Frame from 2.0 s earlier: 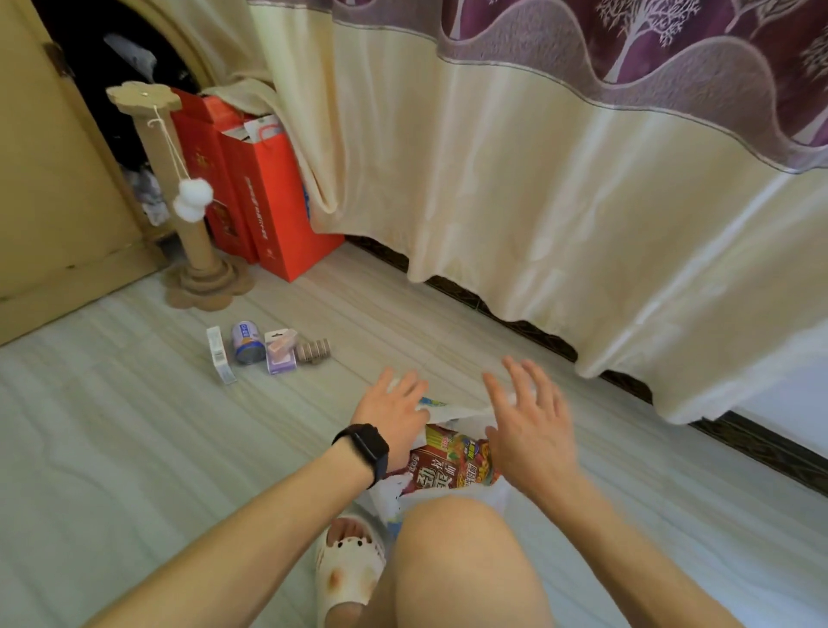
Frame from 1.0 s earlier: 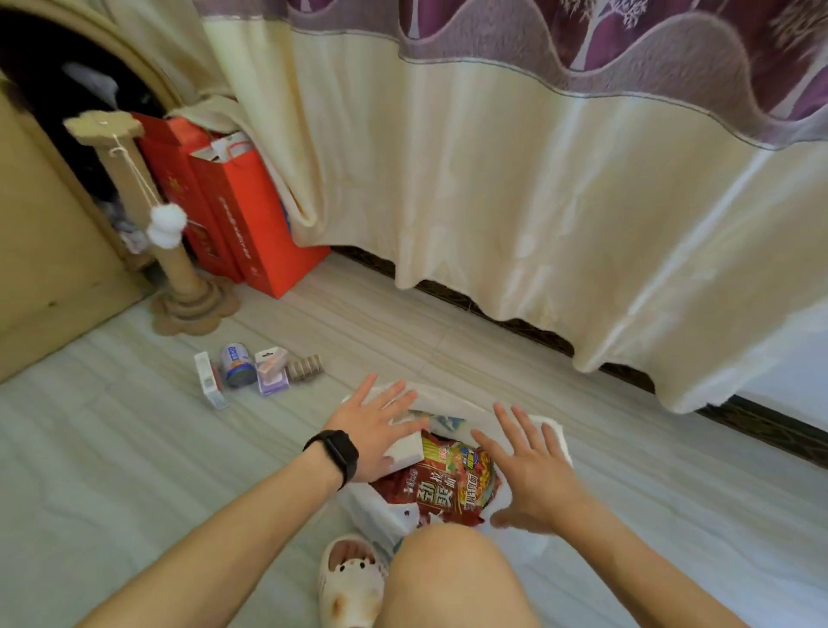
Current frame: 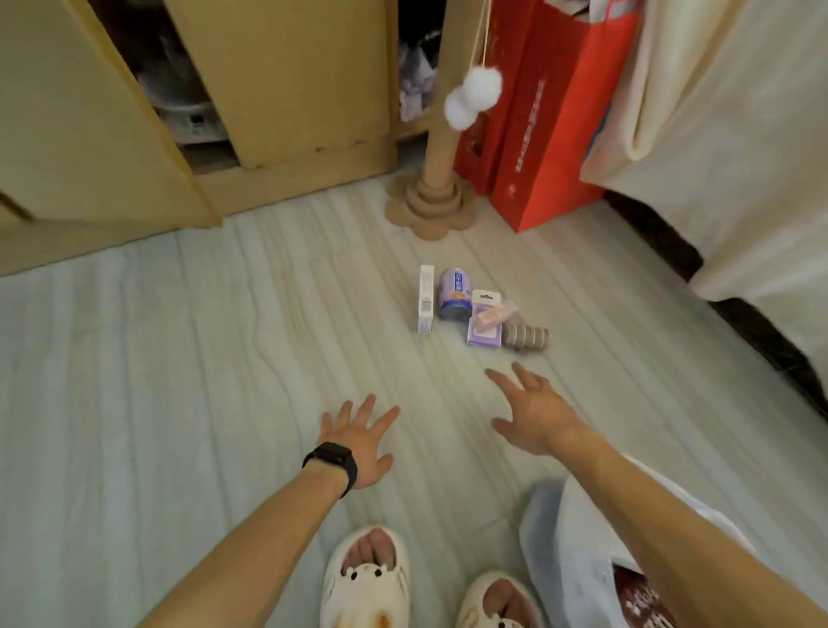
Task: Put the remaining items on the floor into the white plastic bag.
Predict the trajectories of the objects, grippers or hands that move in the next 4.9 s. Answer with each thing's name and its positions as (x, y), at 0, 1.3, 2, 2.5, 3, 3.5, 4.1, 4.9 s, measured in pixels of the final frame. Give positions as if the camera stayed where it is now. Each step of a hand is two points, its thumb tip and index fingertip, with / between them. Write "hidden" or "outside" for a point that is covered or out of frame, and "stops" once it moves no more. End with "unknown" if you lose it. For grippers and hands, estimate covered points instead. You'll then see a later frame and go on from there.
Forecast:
white plastic bag: (608, 550) (608, 550) (608, 550) (656, 573) (664, 579) (675, 588) stops
white and red medicine box: (426, 299) (489, 381) outside outside outside outside stops
small pink box: (494, 315) (494, 315) (494, 315) (494, 315) (494, 315) (494, 315) (494, 315) (463, 445)
brown ribbed roll: (525, 338) (589, 496) outside stops
left hand: (393, 451)/(395, 402) (456, 421)/(505, 388) outside (621, 580)/(699, 535) (606, 562)/(682, 523) (652, 519)/(693, 474) (384, 459)/(394, 409) (483, 359)/(504, 332)
right hand: (493, 417)/(490, 365) (576, 444)/(569, 455) outside outside outside/(735, 612) outside/(787, 572) (483, 461)/(480, 408) (484, 473)/(455, 414)

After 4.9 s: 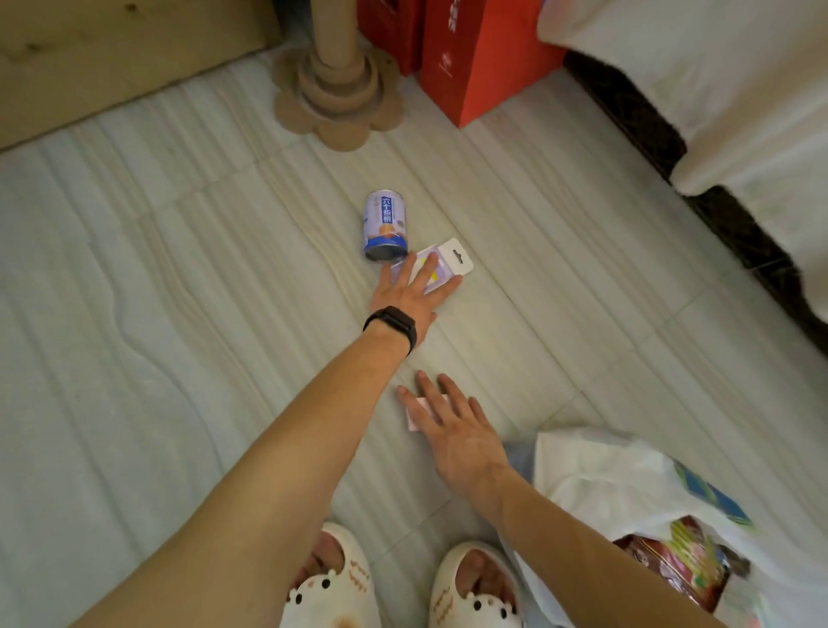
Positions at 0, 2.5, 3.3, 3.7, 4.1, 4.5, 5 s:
white plastic bag: (653, 531) (614, 471) (561, 484) stops
blue and lavender can: (384, 224) (384, 224) (384, 224) (384, 224) (396, 233) (383, 403) outside
purple box with hang tab: (433, 267) outside stops
small pink box: (419, 413) (688, 620) stops
left hand: (432, 306)/(454, 268) (618, 585)/(653, 512) (310, 437)/(298, 360) (323, 426)/(301, 370) (326, 426)/(296, 375) (320, 439)/(299, 380) (593, 552)/(556, 453)
right hand: (446, 442)/(405, 384) outside (529, 356)/(522, 316) (399, 305)/(434, 279) (392, 234)/(399, 206) (370, 396)/(366, 354) outside

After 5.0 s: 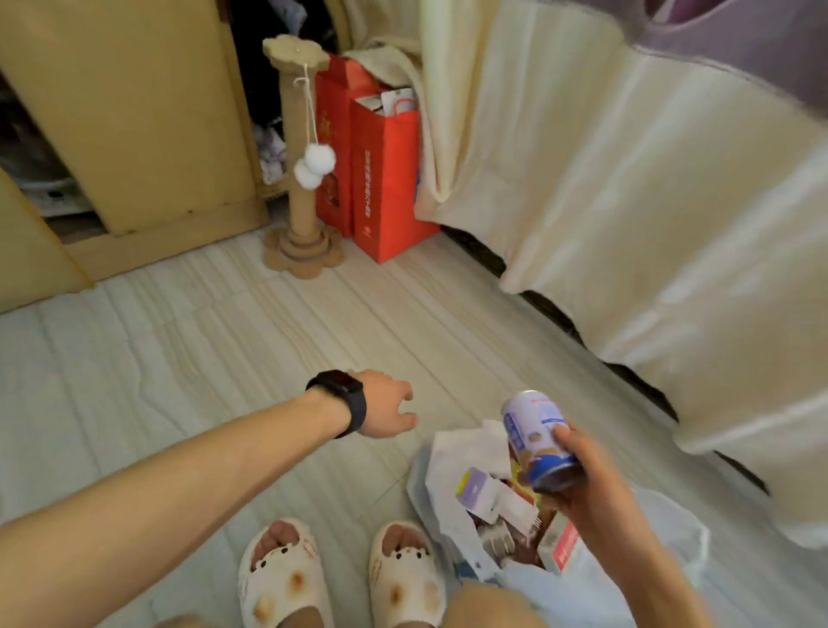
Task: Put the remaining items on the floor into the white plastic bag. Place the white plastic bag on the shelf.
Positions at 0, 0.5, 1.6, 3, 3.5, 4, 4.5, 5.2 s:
white plastic bag: (543, 531) (522, 508) (485, 456) (345, 492) (338, 451) (252, 232) hidden hidden
blue and lavender can: (541, 440) (577, 531) (360, 363) stops
left hand: (420, 415)/(410, 389) (488, 439)/(480, 427) (460, 352)/(455, 360) (317, 345)/(330, 349) (276, 237)/(282, 276) unknown
right hand: (544, 436)/(531, 428) (569, 520)/(590, 501) (639, 401)/(615, 420) (367, 331)/(352, 338) (376, 262)/(348, 284) unknown

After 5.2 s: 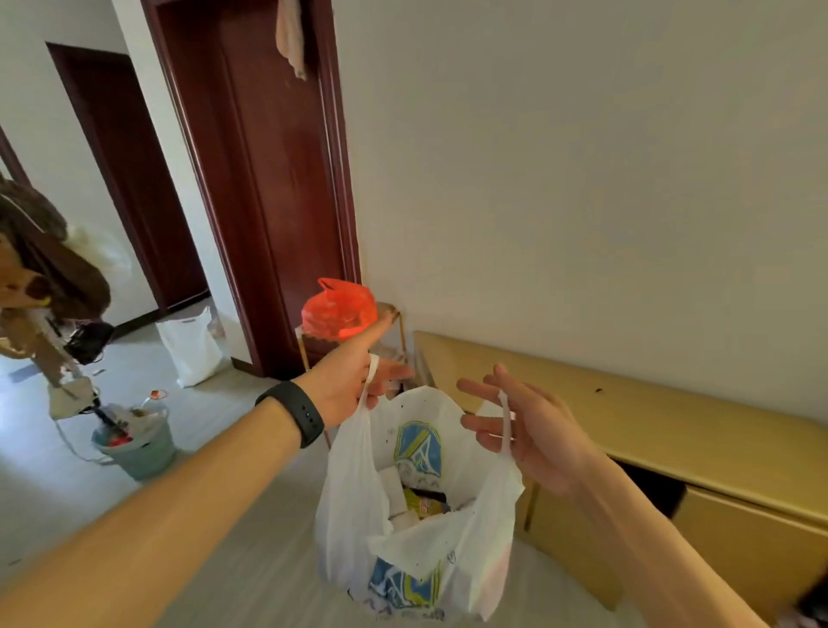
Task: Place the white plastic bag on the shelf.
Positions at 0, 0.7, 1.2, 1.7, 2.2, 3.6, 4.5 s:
white plastic bag: (417, 511) (330, 317) (312, 269) (328, 234) (345, 240) (355, 268) (359, 271)
left hand: (397, 314)/(400, 335) (303, 220)/(311, 257) (298, 187)/(306, 212) (320, 158)/(323, 166) (340, 198)/(341, 208) (342, 264)/(334, 260) (352, 269)/(360, 262)
right hand: (492, 370)/(477, 380) (363, 231)/(357, 247) (339, 197)/(339, 211) (358, 174)/(361, 181) (370, 208)/(370, 214) (363, 274)/(393, 266) (365, 283)/(363, 281)

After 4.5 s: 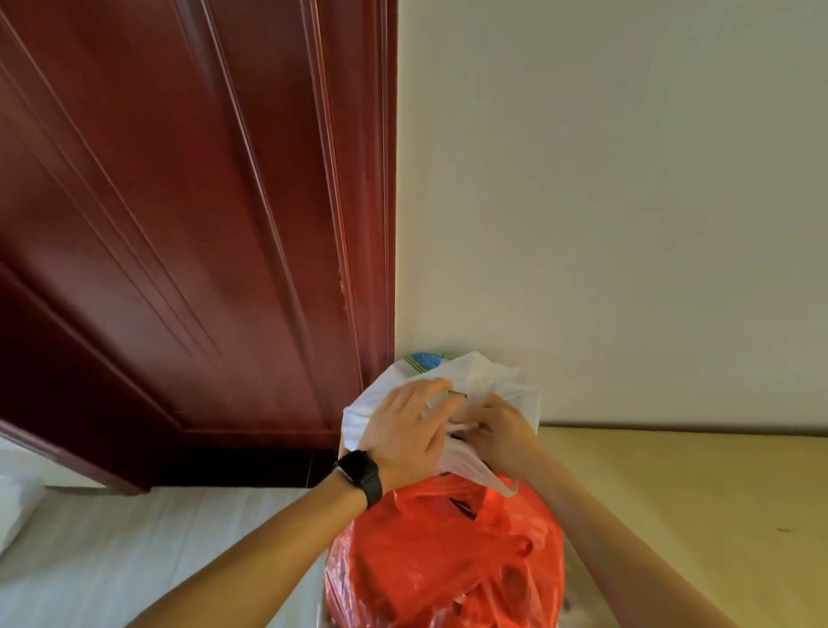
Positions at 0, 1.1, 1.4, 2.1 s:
left hand: (446, 427)/(463, 399) (380, 401)/(393, 396) (354, 473)/(379, 446) (468, 432)/(457, 386)
right hand: (468, 431)/(451, 419) (504, 350)/(515, 349) (524, 388)/(526, 376) (499, 373)/(499, 363)

